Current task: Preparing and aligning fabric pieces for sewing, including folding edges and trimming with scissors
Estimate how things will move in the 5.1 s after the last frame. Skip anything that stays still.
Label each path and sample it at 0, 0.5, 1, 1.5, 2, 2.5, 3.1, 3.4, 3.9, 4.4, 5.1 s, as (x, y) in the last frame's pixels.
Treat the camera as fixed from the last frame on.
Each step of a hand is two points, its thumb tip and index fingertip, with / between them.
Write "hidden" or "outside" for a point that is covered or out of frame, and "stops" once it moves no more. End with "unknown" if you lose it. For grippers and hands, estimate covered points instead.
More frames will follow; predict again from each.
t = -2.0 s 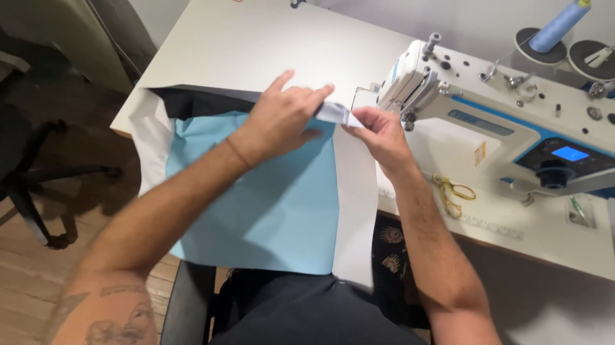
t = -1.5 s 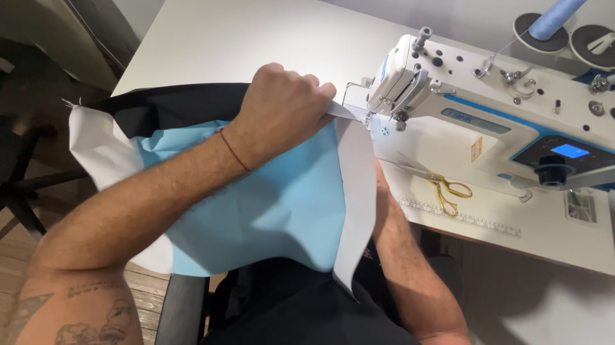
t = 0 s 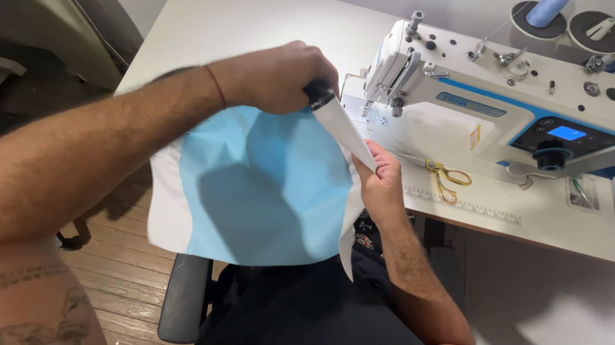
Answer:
blue, white and black fabric piece: (259, 177) (260, 178) (255, 188) (261, 185) (262, 185) (272, 186) (276, 203) (287, 225) (285, 229) (292, 220) (302, 231)
left hand: (299, 90)/(326, 106) (307, 99)/(316, 111) (319, 116)/(314, 122) (343, 117)/(338, 129) (353, 122)/(336, 126) (365, 133)/(361, 133) (364, 166)/(373, 170) (370, 180)/(386, 184) (388, 194)/(377, 178) (361, 156)/(332, 151) (349, 239)/(355, 127)
right hand: (353, 149)/(343, 149) (344, 158)/(346, 158) (353, 165)/(348, 174) (358, 172)/(353, 178) (362, 148)/(358, 148) (365, 162)/(364, 170) (349, 211)/(352, 204) (334, 233)/(338, 228) (349, 223)/(352, 204) (363, 206)/(360, 188) (341, 219)/(346, 199)

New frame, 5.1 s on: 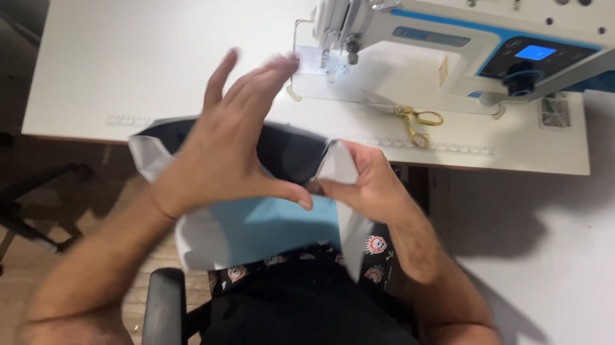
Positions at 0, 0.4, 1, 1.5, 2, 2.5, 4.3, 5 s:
blue, white and black fabric piece: (269, 206) (260, 237) (296, 277) (304, 255) (241, 206) (248, 183) (216, 135) (442, 195)
left hand: (313, 210)/(300, 85) (286, 328)/(276, 318) outside (278, 268)/(284, 246) (297, 147)/(321, 131) (300, 164)/(319, 113) outside (364, 212)/(344, 161)
right hand: (308, 187)/(311, 164) (326, 307)/(323, 300) (362, 323)/(361, 328) (339, 257)/(346, 254) (318, 197)/(344, 175) (334, 163)/(337, 152) (384, 133)/(408, 99) (435, 97)/(445, 105)

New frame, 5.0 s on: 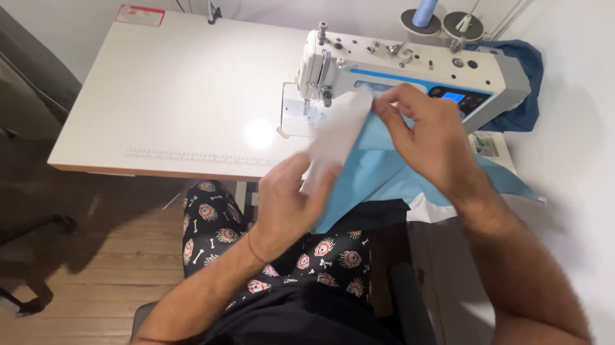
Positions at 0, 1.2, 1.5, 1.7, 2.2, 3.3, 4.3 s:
blue, white and black fabric piece: (389, 168) (351, 189) (343, 184) (325, 188) (321, 205) (333, 193) (327, 176)
gold-handled scissors: hidden hidden hidden hidden hidden (388, 154) (423, 151)
left hand: (337, 180)/(322, 148) (260, 197)/(264, 201) (250, 193)/(256, 205) (244, 205)/(251, 232) (237, 207)/(223, 198) (292, 170)/(295, 150) (309, 149)/(306, 133)
right hand: (376, 106)/(384, 113) (366, 126)/(389, 145) (365, 123)/(370, 131) (343, 131)/(358, 145) (302, 143)/(312, 151) (398, 153)/(392, 148) (319, 180)/(326, 141)

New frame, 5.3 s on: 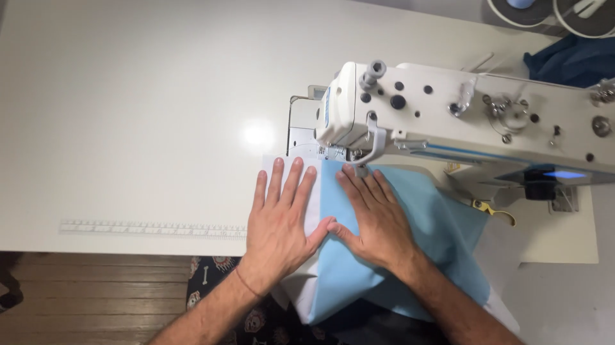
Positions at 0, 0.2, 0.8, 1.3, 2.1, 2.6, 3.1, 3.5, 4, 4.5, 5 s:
blue, white and black fabric piece: (384, 240) (385, 229) (385, 229) (385, 229) (376, 224) (375, 220) (376, 219) (376, 223) (382, 220) (390, 225) (383, 224)
left hand: (335, 221)/(310, 170) (335, 214)/(307, 160) (344, 209)/(312, 130) (333, 206)/(317, 158) (335, 204)/(309, 149) (337, 200)/(309, 145) (337, 199)/(310, 145) (338, 199)/(310, 145) (341, 201)/(310, 145) (344, 207)/(309, 145) (333, 239)/(302, 149)
right hand: (323, 230)/(338, 175) (327, 222)/(336, 168) (326, 222)/(336, 165) (326, 216)/(335, 162) (329, 206)/(336, 155) (331, 205)/(337, 154) (331, 204)/(340, 156) (334, 205)/(344, 160) (338, 205)/(346, 163) (335, 187)/(342, 156) (322, 210)/(345, 155)

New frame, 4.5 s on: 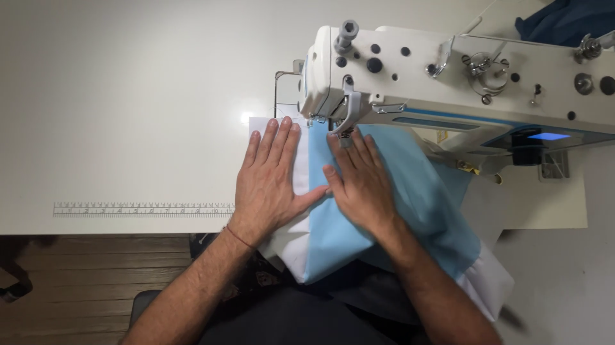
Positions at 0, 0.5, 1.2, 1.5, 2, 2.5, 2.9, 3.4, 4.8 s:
blue, white and black fabric piece: (377, 206) (370, 206) (373, 205) (372, 204) (364, 199) (362, 207) (361, 208) (362, 207) (379, 202)
left hand: (332, 190)/(296, 129) (321, 221)/(289, 133) (304, 207)/(271, 143) (324, 188)/(326, 154) (328, 195)/(325, 155) (327, 197)/(324, 158) (327, 197)/(325, 158) (328, 195)/(325, 157) (335, 191)/(329, 154)
right hand: (322, 170)/(329, 139) (311, 193)/(332, 138) (308, 220)/(335, 136) (315, 215)/(335, 141) (458, 182)/(487, 165) (459, 190)/(491, 174) (458, 192)/(485, 174) (455, 195)/(485, 173) (334, 191)/(361, 149)

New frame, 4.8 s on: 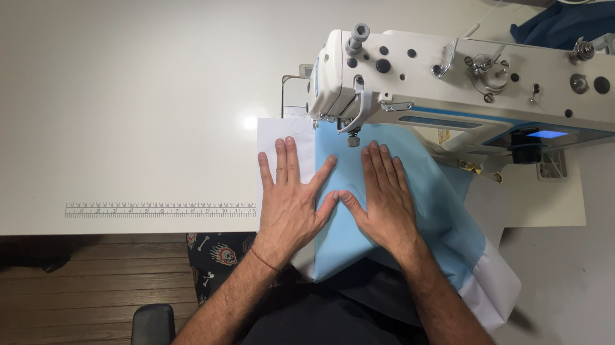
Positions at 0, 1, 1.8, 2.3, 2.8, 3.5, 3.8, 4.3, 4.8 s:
blue, white and black fabric piece: (382, 203) (382, 196) (381, 189) (384, 184) (385, 178) (388, 173) (388, 167) (391, 161) (387, 162)
left hand: (340, 193)/(333, 157) (340, 177)/(333, 144) (332, 169)/(290, 119) (307, 152)/(288, 114) (303, 142)/(289, 105) (300, 127)/(289, 94) (298, 122)/(289, 84) (302, 110)/(291, 73) (305, 115)/(288, 80)
right hand: (339, 193)/(364, 152) (339, 180)/(363, 140) (342, 164)/(363, 130) (343, 157)/(362, 129) (344, 150)/(362, 120) (361, 147)/(375, 153) (362, 145)/(377, 146) (357, 147)/(370, 119) (366, 143)/(382, 146)

